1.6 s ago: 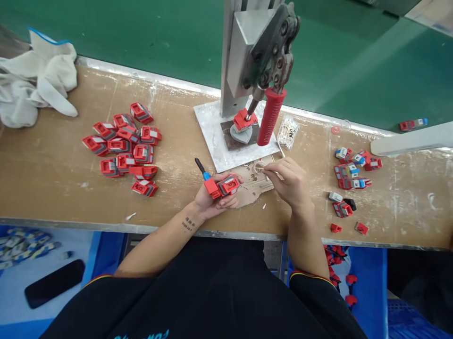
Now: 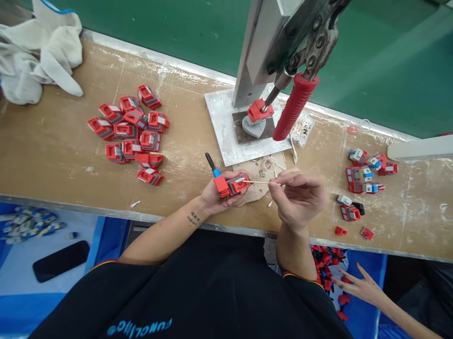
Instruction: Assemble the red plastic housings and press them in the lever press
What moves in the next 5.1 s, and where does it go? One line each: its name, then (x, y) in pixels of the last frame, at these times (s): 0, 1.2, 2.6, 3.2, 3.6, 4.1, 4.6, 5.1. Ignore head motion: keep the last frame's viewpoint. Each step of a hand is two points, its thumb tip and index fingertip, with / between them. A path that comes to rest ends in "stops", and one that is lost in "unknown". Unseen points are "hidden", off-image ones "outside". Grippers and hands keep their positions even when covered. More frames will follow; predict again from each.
red and grey plastic housing: (239, 184) (240, 186) (240, 186) (238, 185) (238, 178) (243, 185) (259, 196) (255, 198)
red part with blue collar and black rod: (219, 180) (219, 183) (221, 183) (219, 182) (217, 179) (224, 197) (245, 215) (241, 216)
cotton swab: (258, 182) (260, 193) (262, 189) (271, 169) (279, 166) stops
small white, blue and yellow cabin piece: hidden hidden hidden hidden (311, 182) (313, 182) (295, 203) (286, 203)
left hand: (244, 165)/(250, 185) (244, 172)/(250, 187) (245, 173)/(251, 187) (243, 171)/(250, 184) (241, 166)/(250, 173) (244, 173)/(253, 176) (257, 189)/(264, 182) (255, 192)/(262, 186)
right hand: (268, 183)/(285, 187) (271, 191)/(293, 193) (275, 188)/(296, 189) (276, 168)/(276, 175) (371, 200)/(367, 196) (310, 184)/(310, 175) (297, 214)/(296, 200) (292, 214)/(290, 204)

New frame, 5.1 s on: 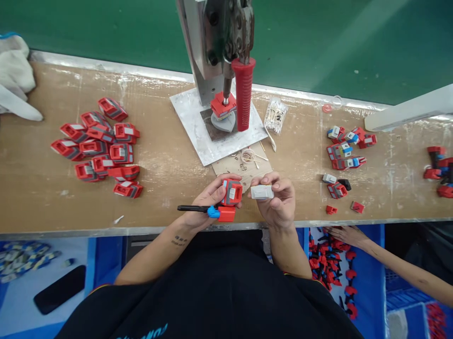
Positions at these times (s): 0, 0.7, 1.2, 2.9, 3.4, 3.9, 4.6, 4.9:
red and grey plastic housing: (231, 192) (232, 193) (230, 193) (193, 128) (191, 121) (178, 98) (192, 99) (213, 98)
red part with blue collar and black rod: (219, 213) (218, 213) (225, 217) (200, 154) (197, 149) (175, 126) (190, 122) (212, 123)
small white, blue and yellow cabin piece: (262, 192) (255, 195) (243, 197) hidden hidden hidden hidden hidden
assembled red toy boat: (223, 105) (223, 105) (223, 105) (223, 105) (227, 104) (251, 92) (280, 67) (280, 67)
left hand: (227, 186)/(239, 179) (227, 186)/(241, 182) (234, 193)/(238, 182) (218, 144)/(229, 121) (215, 141)/(228, 113) (195, 106)/(190, 103) (206, 97)/(201, 99) (218, 103)/(223, 89)
right hand: (268, 201)/(267, 192) (246, 209)/(257, 194) (240, 206)/(242, 198) unknown

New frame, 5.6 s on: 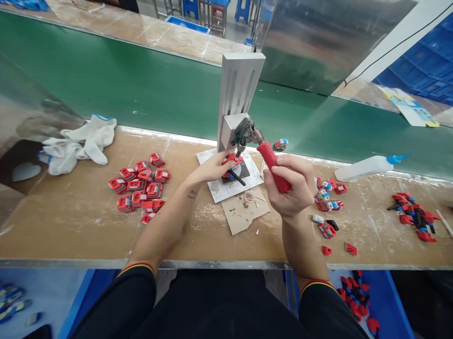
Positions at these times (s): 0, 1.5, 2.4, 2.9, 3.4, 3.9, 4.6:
red-handled press lever: (274, 167) (270, 166) (249, 161) (242, 158) stops
left hand: (235, 162)/(237, 157) (237, 161)/(239, 157) (237, 162)/(240, 161) (208, 172)/(210, 160) (219, 230)/(211, 206) (151, 247)/(135, 237) (158, 226)/(151, 215)
right hand: (267, 168)/(269, 169) (264, 156)/(257, 149) (244, 160)/(237, 157) (332, 184)/(306, 172) (315, 227)/(300, 219) (312, 233)/(297, 224) (273, 211)/(272, 206)

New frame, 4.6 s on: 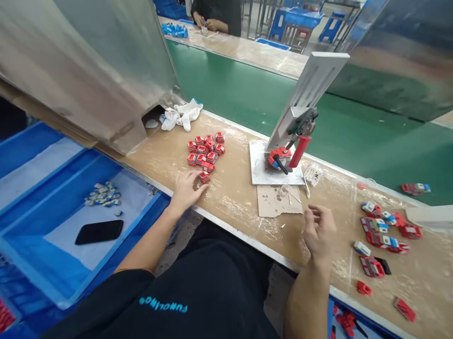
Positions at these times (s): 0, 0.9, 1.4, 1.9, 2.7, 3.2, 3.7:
large handful of white cabin pieces: (103, 195) (103, 195) (111, 195) (136, 200) (95, 221) (79, 225) (81, 222)
left hand: (205, 184)/(203, 173) (154, 189)/(147, 184) (120, 193)/(97, 192) (142, 197)/(135, 194) (73, 208)/(83, 209) (39, 229)/(57, 215) (43, 224)/(61, 211)

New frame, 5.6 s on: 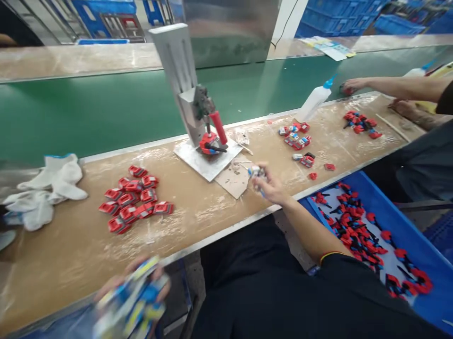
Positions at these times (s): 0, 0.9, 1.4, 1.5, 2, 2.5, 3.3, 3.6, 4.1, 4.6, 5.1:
cotton swab: hidden (246, 160) (246, 160) (246, 160) (242, 164) (238, 162) (237, 162) (239, 160) (239, 160) (239, 159) (237, 164)
a few white cabin pieces: (256, 174) (282, 156) stops
red and grey plastic housing: (163, 207) (163, 207) (163, 207) (163, 207) (164, 211) (200, 177) (210, 169) (206, 172) (202, 170) (208, 171) (219, 170)
right hand: (247, 178)/(244, 170) (273, 158)/(282, 141) (281, 153)/(287, 139) (283, 148)/(286, 136) (243, 163)/(243, 165) (235, 162)/(235, 165) (237, 161)/(240, 161) (238, 158)/(241, 159) (238, 158)/(242, 160) (238, 157)/(242, 160) (237, 162)/(240, 165)

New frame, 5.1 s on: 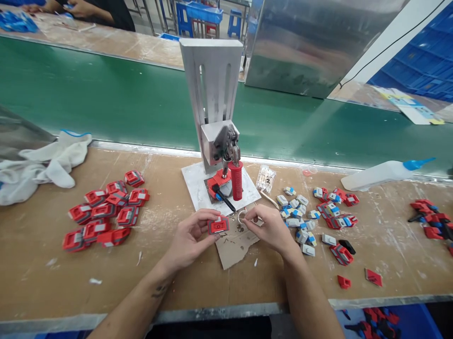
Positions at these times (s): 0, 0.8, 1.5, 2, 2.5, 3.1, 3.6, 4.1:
cotton swab: (245, 219) (245, 232) (234, 233) (237, 231) (251, 221) (252, 220) (234, 237) (239, 231)
red and grey plastic housing: (218, 226) (224, 235) (221, 239) (221, 238) (220, 234) (222, 231) stops
left hand: (219, 234)/(218, 221) (231, 242)/(229, 228) (231, 244)/(228, 229) (230, 244)/(228, 228) (227, 240)/(225, 226) (225, 236)/(226, 224) stops
right hand: (246, 217)/(249, 223) (254, 229)/(265, 235) (240, 230)/(251, 235) (242, 229)/(253, 236) (254, 223)/(264, 231) (254, 223)/(264, 230) (235, 237)/(248, 242) (241, 230)/(252, 238)

